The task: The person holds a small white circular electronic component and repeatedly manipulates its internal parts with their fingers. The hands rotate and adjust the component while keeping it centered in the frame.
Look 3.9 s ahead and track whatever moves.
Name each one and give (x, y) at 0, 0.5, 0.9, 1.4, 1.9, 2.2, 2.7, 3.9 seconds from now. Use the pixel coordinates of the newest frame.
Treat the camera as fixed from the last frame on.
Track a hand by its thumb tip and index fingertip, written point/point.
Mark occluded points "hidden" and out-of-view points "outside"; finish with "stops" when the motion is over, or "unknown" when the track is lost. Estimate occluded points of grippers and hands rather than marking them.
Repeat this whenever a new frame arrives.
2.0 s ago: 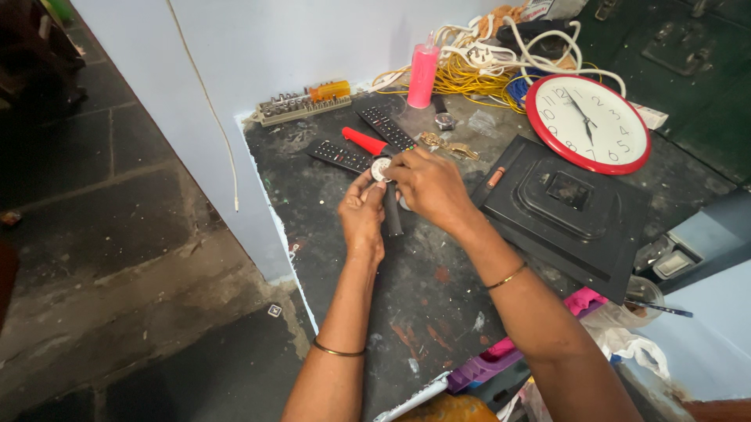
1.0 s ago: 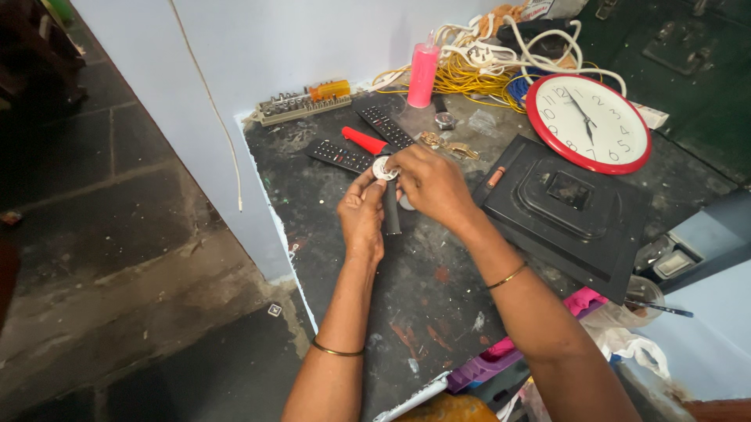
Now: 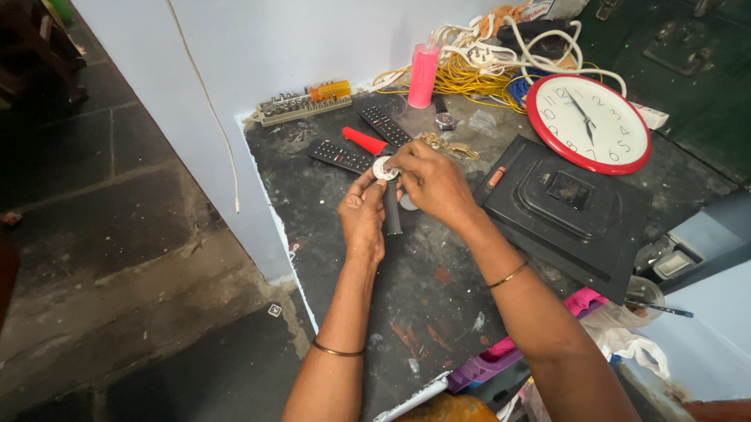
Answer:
right hand: (402, 171)/(390, 165) (404, 175)/(389, 171) (403, 175)/(390, 168) (399, 171)/(394, 164) (404, 173)/(392, 170) (404, 177)/(392, 173) (404, 182)/(402, 175) (398, 176)/(402, 166)

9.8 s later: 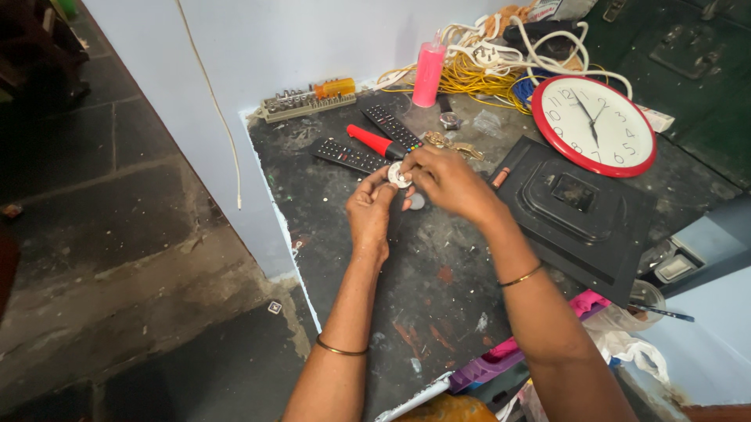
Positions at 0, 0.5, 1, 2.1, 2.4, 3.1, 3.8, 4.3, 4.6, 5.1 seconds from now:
open wristwatch with white interior and black strap: (399, 175) (399, 175) (400, 174) (395, 169) (395, 169) (392, 169) (391, 169) (387, 168) stops
left hand: (392, 183)/(392, 167) (392, 183)/(392, 168) (395, 183)/(393, 167) (393, 181)/(387, 162) (392, 180)/(387, 163) (389, 179)/(383, 162) (387, 178)/(381, 164) (384, 177)/(377, 165) stops
right hand: (411, 173)/(407, 166) (412, 176)/(411, 167) (409, 180)/(408, 173) (405, 174)/(407, 167) (405, 175)/(406, 167) (400, 177)/(404, 167) (397, 178)/(402, 171) (398, 183)/(393, 171) (391, 178)/(393, 169) (394, 172)/(394, 168)

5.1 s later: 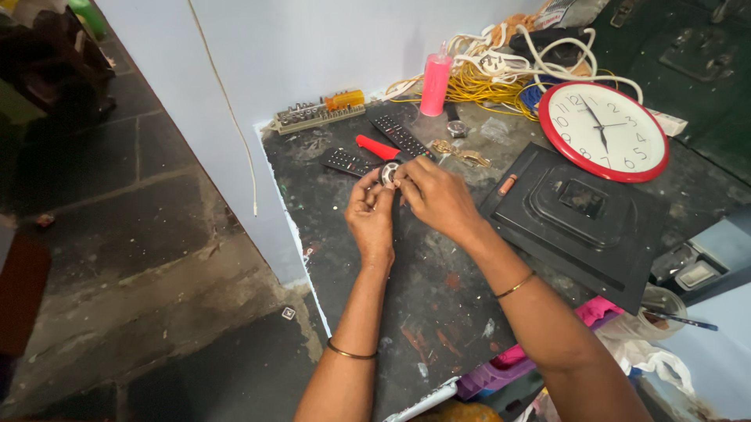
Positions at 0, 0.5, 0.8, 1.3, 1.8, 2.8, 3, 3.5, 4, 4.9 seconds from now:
right hand: (403, 182)/(402, 178) (394, 181)/(400, 173) (399, 173)/(405, 167) (397, 175)/(400, 172) (401, 176)/(398, 170) (402, 178)/(395, 166) (405, 179)/(394, 167) (406, 180)/(393, 169) (402, 192)/(385, 166) (407, 178)/(382, 165)

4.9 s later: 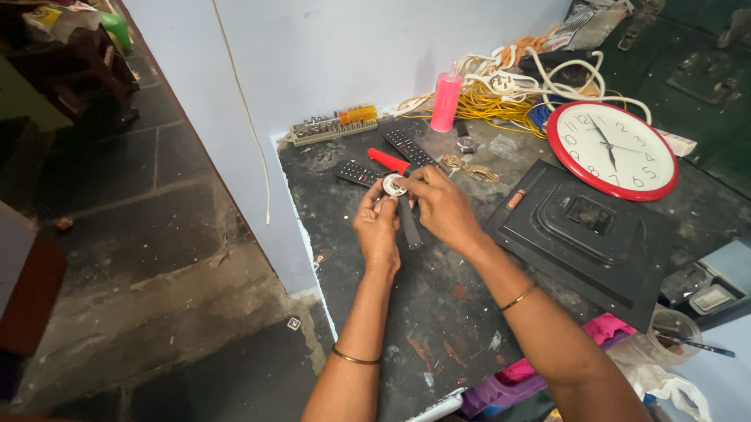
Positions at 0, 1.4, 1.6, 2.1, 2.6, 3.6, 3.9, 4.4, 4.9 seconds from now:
open wristwatch with white interior and black strap: (394, 185) (404, 190) (403, 190) (406, 192) (409, 196) (408, 196) (409, 197) (405, 196) (399, 190)
left hand: (393, 199)/(385, 181) (404, 202)/(393, 184) (403, 202)/(393, 183) (404, 204)/(396, 184) (404, 204)/(399, 186) (402, 204)/(398, 187) (401, 204)/(400, 186) (398, 202)/(394, 184) (394, 201)/(392, 181)
right hand: (420, 194)/(396, 180) (414, 190)/(412, 187) (414, 193)/(411, 187) (413, 197)/(417, 189) (420, 195)/(417, 191) (417, 198)/(418, 190) (417, 198)/(416, 192) (414, 201)/(410, 195) (418, 198)/(403, 189)

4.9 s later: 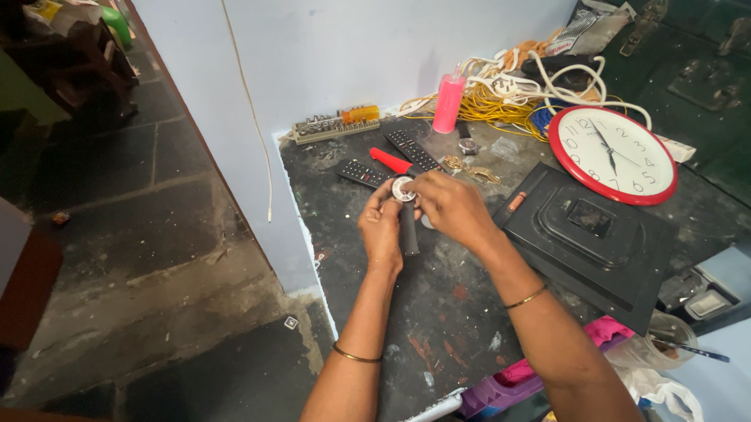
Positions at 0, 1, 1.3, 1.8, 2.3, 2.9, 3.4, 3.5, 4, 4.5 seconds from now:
right hand: (422, 197)/(408, 187) (420, 206)/(417, 192) (417, 207)/(413, 192) (426, 183)/(428, 177) (427, 182)/(429, 178) (425, 184)/(426, 180) (422, 186)/(424, 182) stops

